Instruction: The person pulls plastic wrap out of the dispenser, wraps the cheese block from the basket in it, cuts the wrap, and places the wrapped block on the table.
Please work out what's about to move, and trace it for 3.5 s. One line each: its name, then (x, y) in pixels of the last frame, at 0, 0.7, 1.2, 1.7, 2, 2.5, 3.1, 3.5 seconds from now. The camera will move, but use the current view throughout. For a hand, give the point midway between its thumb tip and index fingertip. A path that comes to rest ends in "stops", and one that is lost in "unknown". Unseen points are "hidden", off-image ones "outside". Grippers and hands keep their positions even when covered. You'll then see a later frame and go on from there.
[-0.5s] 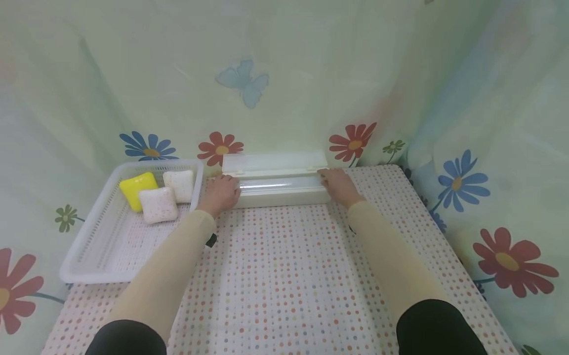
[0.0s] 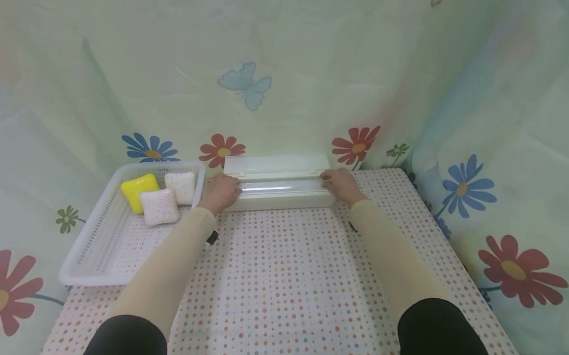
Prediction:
left hand: (252, 186) (247, 185) (247, 182) (247, 179) (245, 179) (244, 180) (242, 177) (240, 173)
right hand: (334, 180) (335, 177) (336, 176) (339, 173) (339, 172) (336, 174) (339, 172) (342, 166)

